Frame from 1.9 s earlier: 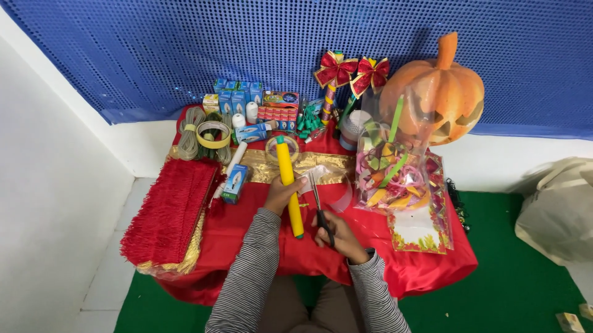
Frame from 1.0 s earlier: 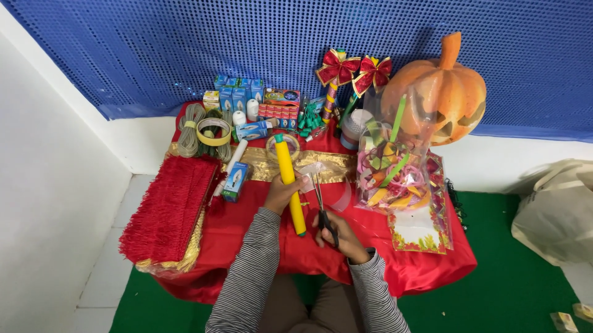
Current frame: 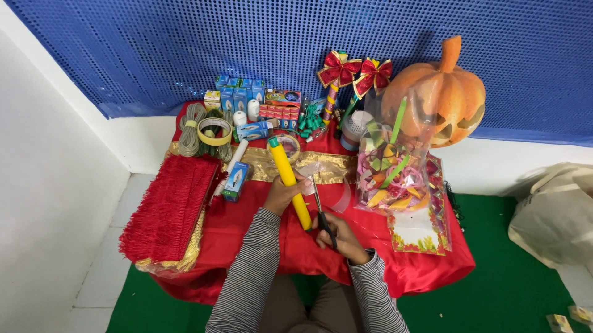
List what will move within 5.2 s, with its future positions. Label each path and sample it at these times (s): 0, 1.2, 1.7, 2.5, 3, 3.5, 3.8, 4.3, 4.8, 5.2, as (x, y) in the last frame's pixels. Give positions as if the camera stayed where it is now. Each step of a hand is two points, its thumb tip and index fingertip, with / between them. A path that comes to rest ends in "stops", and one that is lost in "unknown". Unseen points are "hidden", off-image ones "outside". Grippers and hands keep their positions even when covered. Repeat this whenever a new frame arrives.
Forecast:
sheer pale pink ribbon: (324, 174) (335, 175) (337, 177) stops
left hand: (310, 184)/(303, 180) (319, 194)/(313, 188) (319, 200)/(313, 196) (316, 191)/(309, 190) (312, 188)/(306, 192) (302, 187)/(308, 183) (312, 187)/(308, 185) stops

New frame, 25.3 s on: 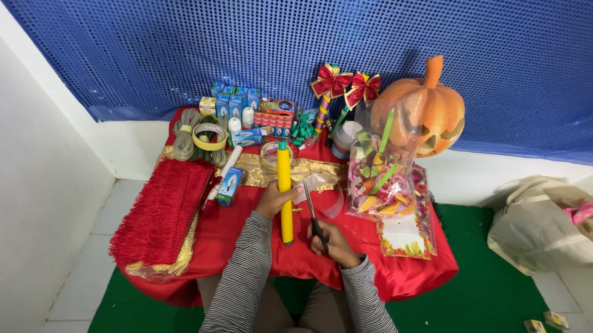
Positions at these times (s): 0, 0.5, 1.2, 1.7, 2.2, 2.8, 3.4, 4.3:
yellow stick with green ends: (285, 193) (282, 191) (282, 190) (283, 192) (282, 192) (294, 208) (282, 195) (265, 185)
black-handled scissors: (313, 217) (313, 218) (313, 219) (389, 221) (345, 201) (340, 189) (360, 200) (401, 221)
sheer pale pink ribbon: (322, 181) (321, 178) (316, 172) (309, 170) (304, 182) (316, 216) (300, 189) (282, 180)
left hand: (302, 191)/(297, 190) (298, 185)/(294, 184) (298, 183)/(294, 181) (298, 183)/(295, 182) (296, 183)/(294, 179) (319, 208)/(317, 199) (297, 184)/(293, 184) (271, 167)/(271, 172)
right hand: (312, 238)/(307, 236) (313, 239)/(308, 237) (313, 240)/(308, 238) (363, 215)/(368, 213) (330, 212)/(346, 207) (320, 207)/(327, 198) (329, 208)/(340, 199) (373, 233)/(379, 222)

